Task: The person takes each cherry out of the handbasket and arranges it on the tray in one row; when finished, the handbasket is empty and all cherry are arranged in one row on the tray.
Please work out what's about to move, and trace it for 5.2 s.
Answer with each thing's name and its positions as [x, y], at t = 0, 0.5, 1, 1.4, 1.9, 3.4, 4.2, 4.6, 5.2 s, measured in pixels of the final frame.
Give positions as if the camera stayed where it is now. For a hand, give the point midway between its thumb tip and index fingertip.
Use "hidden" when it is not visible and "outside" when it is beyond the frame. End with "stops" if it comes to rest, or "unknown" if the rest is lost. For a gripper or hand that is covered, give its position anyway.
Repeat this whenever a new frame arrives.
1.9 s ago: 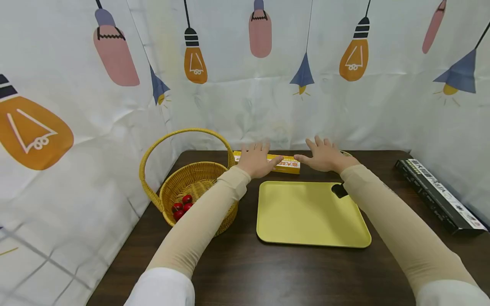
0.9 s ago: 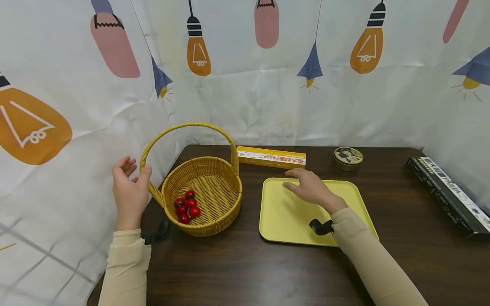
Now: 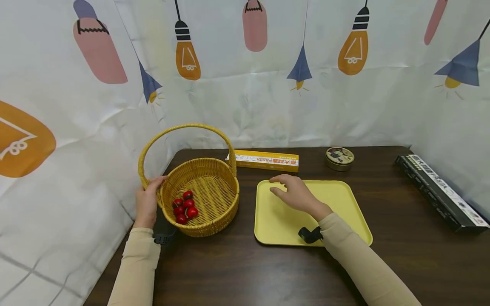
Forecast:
red cherry: [192, 212] [192, 212] [192, 212] [196, 211] [200, 211] [244, 185] [264, 195] stops
left hand: [154, 176] [156, 181] [154, 183] stops
right hand: [263, 187] [222, 189] [194, 206] [186, 219] [190, 220] [236, 186] [256, 196] stops

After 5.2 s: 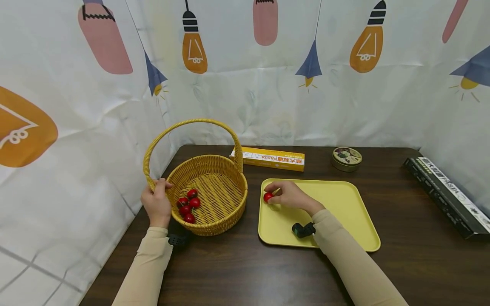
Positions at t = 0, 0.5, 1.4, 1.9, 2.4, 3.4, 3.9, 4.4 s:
red cherry: [189, 218] [189, 218] [189, 218] [189, 218] [191, 220] [203, 211] [231, 188] [263, 185]
right hand: [259, 198] [259, 183] [195, 209] [184, 219] [183, 224] [190, 213] [220, 190] [253, 188]

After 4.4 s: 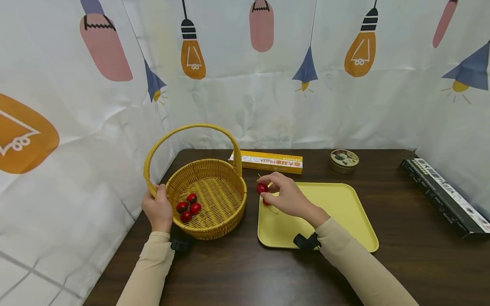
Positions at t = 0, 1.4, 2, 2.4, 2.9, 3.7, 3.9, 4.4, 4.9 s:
red cherry: [262, 188] [286, 198] stops
right hand: [252, 191] [277, 200] [275, 203] [274, 203] [275, 201] [274, 189] [265, 191] [217, 201] [195, 210]

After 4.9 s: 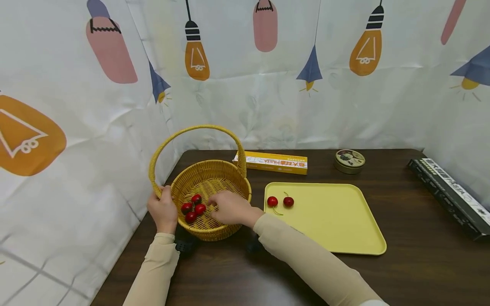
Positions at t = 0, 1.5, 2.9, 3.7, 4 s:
red cherry: [200, 209] [206, 224] [252, 202] [297, 190] [307, 192]
right hand: [200, 211] [195, 224] [244, 201] [291, 191] [300, 193]

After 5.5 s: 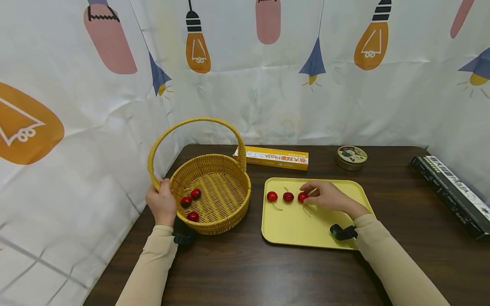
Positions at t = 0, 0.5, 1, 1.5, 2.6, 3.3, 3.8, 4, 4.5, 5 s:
red cherry: [193, 217] [193, 217] [193, 217] [193, 217] [199, 216] [201, 208] [225, 193] [237, 190] [276, 186] [312, 181]
right hand: [296, 197] [295, 188] [245, 193] [193, 211] [189, 226] [189, 211] [215, 196] [228, 193] [268, 188] [305, 183]

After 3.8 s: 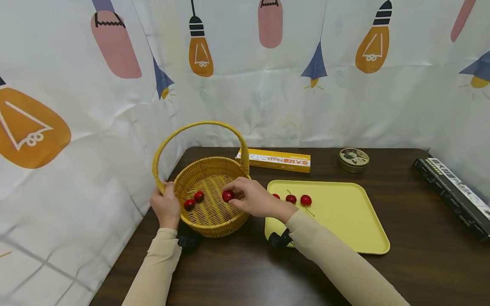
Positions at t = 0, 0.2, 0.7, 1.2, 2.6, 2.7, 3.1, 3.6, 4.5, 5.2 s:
red cherry: [228, 196] [240, 193] [279, 188] [314, 184] [322, 201] stops
right hand: [219, 199] [232, 195] [271, 191] [308, 186] [315, 204] [315, 203] [320, 188] [283, 196] [218, 203] [195, 204]

